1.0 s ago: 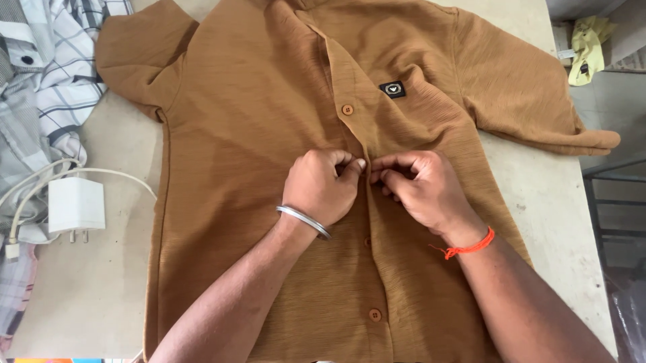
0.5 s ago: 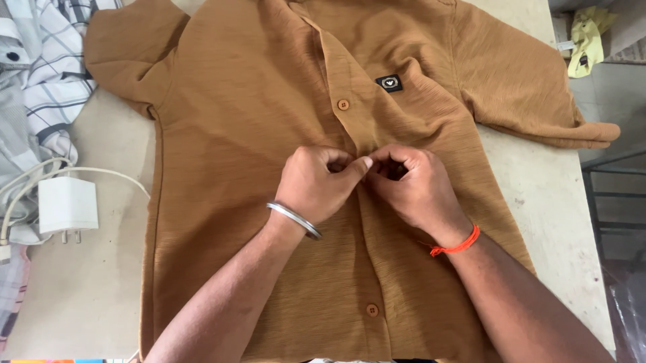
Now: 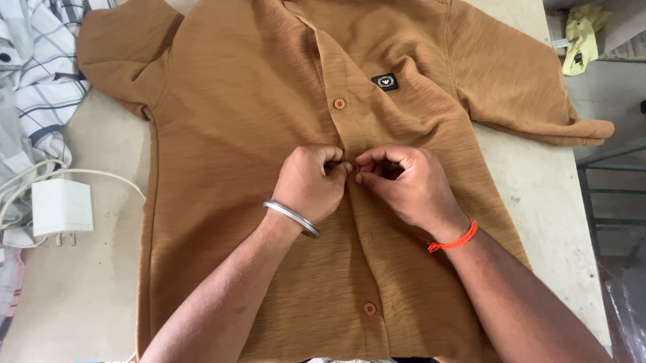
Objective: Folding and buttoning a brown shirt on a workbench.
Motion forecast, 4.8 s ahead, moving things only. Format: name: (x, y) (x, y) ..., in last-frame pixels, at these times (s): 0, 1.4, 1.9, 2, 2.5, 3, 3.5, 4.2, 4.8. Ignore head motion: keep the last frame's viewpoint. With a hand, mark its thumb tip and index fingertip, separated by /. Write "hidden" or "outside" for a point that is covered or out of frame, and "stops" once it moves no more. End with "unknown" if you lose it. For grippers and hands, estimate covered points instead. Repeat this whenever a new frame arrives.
brown button-up shirt: (353, 184) (356, 184) (358, 193) (359, 195) (339, 191) (364, 196) (374, 194) (357, 166) (349, 161)
left hand: (345, 166)/(342, 169) (349, 163)/(348, 161) (335, 178)/(319, 127) (338, 181)/(321, 130) (309, 152)/(283, 108) outside outside (351, 217)/(345, 202) (357, 209)/(351, 200)
right hand: (360, 177)/(359, 164) (367, 162)/(365, 160) (387, 174)/(395, 139) (383, 180)/(400, 134) (377, 186)/(402, 126) outside outside (370, 220)/(386, 212) (385, 204)/(378, 203)

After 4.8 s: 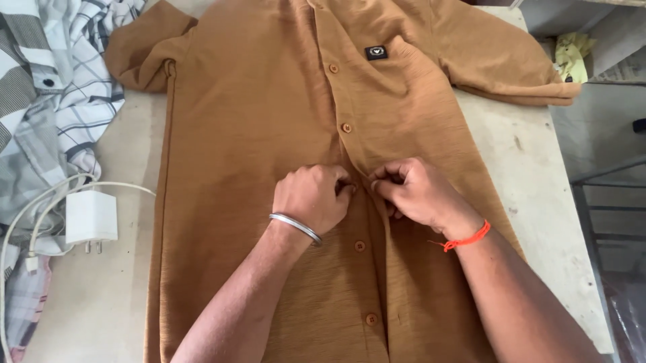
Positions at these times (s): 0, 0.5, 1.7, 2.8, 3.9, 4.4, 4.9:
left hand: (351, 189)/(346, 183) (346, 186)/(349, 187) (352, 176)/(351, 183) (350, 171)/(350, 179) (352, 173)/(353, 174) (354, 174)/(353, 180) (344, 179)/(347, 178)
right hand: (377, 186)/(371, 187) (377, 183)/(371, 188) (370, 190)/(361, 188) (374, 179)/(370, 172) (365, 180)/(362, 168) (358, 185)/(362, 174) (361, 189)/(364, 176)

